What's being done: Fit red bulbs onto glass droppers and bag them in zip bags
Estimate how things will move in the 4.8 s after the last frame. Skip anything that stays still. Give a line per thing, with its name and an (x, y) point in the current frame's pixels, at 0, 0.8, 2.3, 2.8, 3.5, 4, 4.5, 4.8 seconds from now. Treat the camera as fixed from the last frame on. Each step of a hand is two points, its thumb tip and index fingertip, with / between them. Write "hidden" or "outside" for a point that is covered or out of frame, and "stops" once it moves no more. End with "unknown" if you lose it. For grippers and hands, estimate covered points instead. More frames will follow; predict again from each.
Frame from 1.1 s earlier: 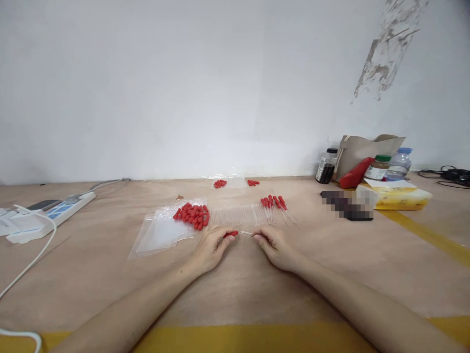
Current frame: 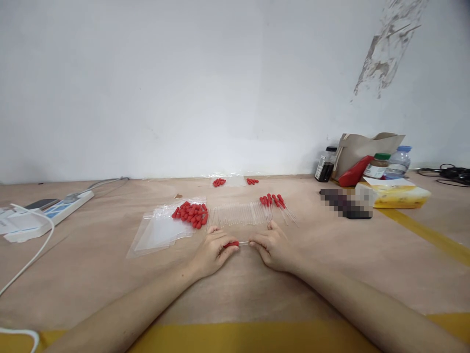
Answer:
red rubber bulb: (233, 243) (259, 198) hidden hidden hidden hidden hidden hidden
clear glass dropper tube: (250, 242) (271, 210) hidden hidden hidden hidden hidden hidden
left hand: (238, 246)/(239, 248) (232, 241)/(235, 224) (232, 241)/(234, 242) (233, 240)/(234, 242) (232, 240)/(233, 242) (206, 218)/(206, 219) (204, 220)/(204, 222) (204, 219)/(200, 223)
right hand: (253, 242)/(250, 247) (272, 212)/(272, 217) (281, 205)/(285, 209) (271, 207)/(273, 207) (275, 212)/(272, 214) (272, 211)/(273, 216) (271, 213)/(272, 212) (279, 225)/(283, 228)

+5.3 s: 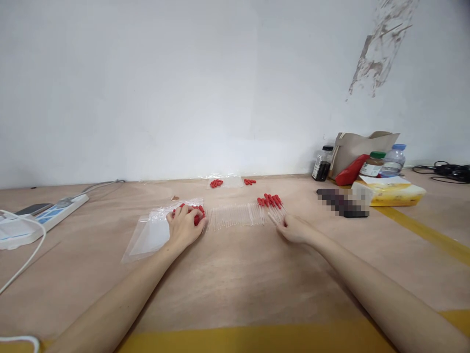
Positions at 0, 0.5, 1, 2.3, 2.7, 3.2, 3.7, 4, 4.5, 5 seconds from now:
red rubber bulb: hidden (201, 213) (231, 236) (229, 247) (230, 247) (271, 192) (274, 199) hidden hidden hidden
clear glass dropper tube: (275, 220) (269, 222) (248, 233) (245, 246) (245, 245) (282, 202) hidden hidden hidden hidden
left hand: (204, 218)/(201, 218) (206, 213)/(205, 217) (233, 239)/(235, 233) (235, 248)/(234, 250) (235, 247)/(234, 249) (226, 241)/(227, 233) (226, 241)/(228, 239) (227, 241)/(228, 242) stops
right hand: (280, 226)/(284, 233) (271, 222)/(264, 221) (255, 237)/(251, 242) (248, 245)/(247, 251) (244, 245)/(242, 249) (277, 201)/(279, 207) (270, 204)/(275, 208) (262, 208)/(267, 213) (266, 209)/(271, 215) (266, 203)/(271, 213)

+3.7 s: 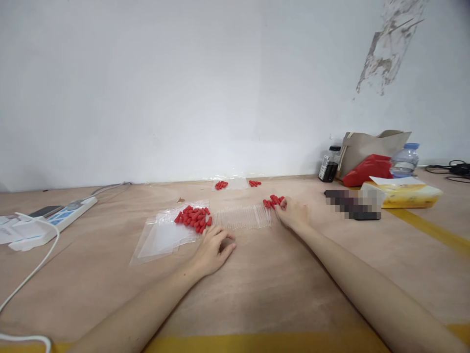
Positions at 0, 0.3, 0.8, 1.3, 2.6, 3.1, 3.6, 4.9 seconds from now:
red rubber bulb: hidden hidden hidden hidden (205, 222) (228, 244) (228, 239) (234, 249)
left hand: (233, 244)/(234, 241) (234, 244)/(235, 244) (234, 244)/(234, 246) (234, 243)/(235, 245) (210, 222)/(207, 223) (222, 245)/(225, 242) (233, 241)/(230, 243) (240, 252)/(241, 254)
right hand: (277, 206)/(281, 209) (268, 209)/(274, 215) (273, 210)/(278, 217) (273, 204)/(278, 215) (269, 205)/(273, 213) (266, 242)/(270, 243) (259, 245)/(264, 246) (252, 247)/(253, 253)

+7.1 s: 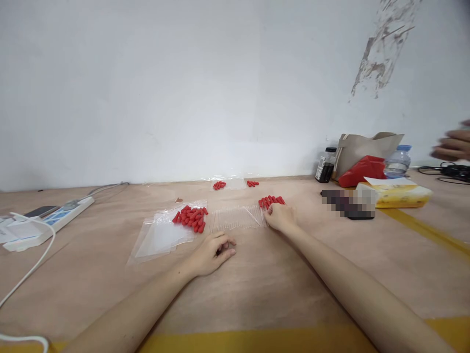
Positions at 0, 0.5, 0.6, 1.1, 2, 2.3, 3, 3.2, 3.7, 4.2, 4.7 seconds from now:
red rubber bulb: hidden hidden hidden hidden (213, 207) (221, 238) (229, 243) (230, 244) (230, 249) (229, 253) (229, 254)
clear glass dropper tube: hidden hidden hidden (253, 236) (252, 246) (251, 246) (247, 244) (248, 245) (248, 248) (247, 251) (246, 252)
left hand: (234, 250)/(237, 247) (235, 250)/(237, 247) (234, 250)/(237, 246) (219, 225)/(217, 229) (215, 211)/(217, 203) (227, 241)/(225, 240) (233, 244)/(234, 246) (234, 246)/(235, 247) (237, 253)/(236, 254) stops
right hand: (267, 212)/(270, 216) (264, 213)/(267, 216) (263, 212)/(267, 216) (262, 238)/(266, 240) (258, 245)/(261, 246) (257, 247)/(256, 241) (254, 245)/(250, 248) (253, 246)/(249, 250) (252, 245)/(249, 251) (249, 249)/(250, 259) (247, 251)/(246, 259)

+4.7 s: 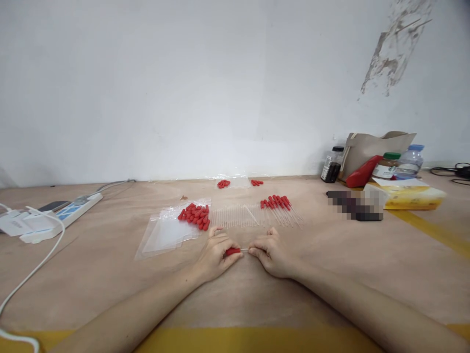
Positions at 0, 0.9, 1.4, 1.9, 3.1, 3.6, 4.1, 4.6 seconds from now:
red rubber bulb: (234, 251) (274, 196) hidden hidden hidden hidden hidden hidden
clear glass dropper tube: (250, 250) (283, 207) hidden hidden hidden hidden hidden hidden
red rubber bulb: hidden hidden hidden hidden (230, 245) (235, 241) (235, 240) (238, 250)
clear glass dropper tube: hidden hidden hidden (273, 225) (276, 229) (261, 231) (254, 242) (256, 248)
left hand: (242, 253)/(240, 253) (235, 248)/(238, 244) (235, 247)/(239, 243) (235, 247)/(238, 243) (222, 243)/(226, 245) (235, 243)/(240, 244) (239, 244)/(242, 244) (243, 253)/(246, 254)
right hand: (251, 249)/(250, 257) (279, 203)/(278, 204) (269, 209)/(271, 214) (272, 222)/(277, 222) (281, 234)/(284, 236) (270, 235)/(263, 232) (263, 244)/(254, 246) (264, 246)/(256, 249)

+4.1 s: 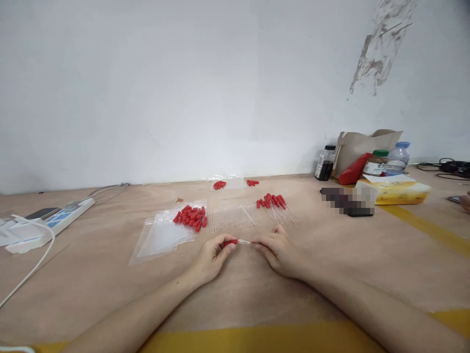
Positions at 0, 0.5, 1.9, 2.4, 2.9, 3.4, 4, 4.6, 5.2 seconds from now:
red rubber bulb: (231, 241) (234, 251) (260, 202) (263, 202) hidden hidden hidden hidden hidden
clear glass dropper tube: (250, 242) (253, 248) (272, 212) hidden hidden hidden hidden hidden hidden
red rubber bulb: hidden hidden hidden hidden hidden (202, 221) (226, 242) (228, 242) (232, 250)
clear glass dropper tube: (247, 215) (247, 215) (247, 215) (247, 215) (247, 214) (251, 221) (257, 233) (249, 241) (248, 248)
left hand: (236, 245)/(239, 245) (239, 254)/(242, 255) (231, 249)/(233, 248) (231, 250)/(234, 247) (231, 250)/(234, 248) (205, 223)/(205, 224) (218, 242)/(222, 242) (231, 244)/(231, 244) (237, 251)/(238, 254)
right hand: (259, 244)/(250, 246) (261, 246)/(252, 249) (269, 209)/(273, 219) (269, 207)/(271, 208) (246, 211)/(253, 212) (246, 212)/(250, 216) (263, 236)/(265, 240) (257, 244)/(250, 244) (251, 247)/(243, 247)

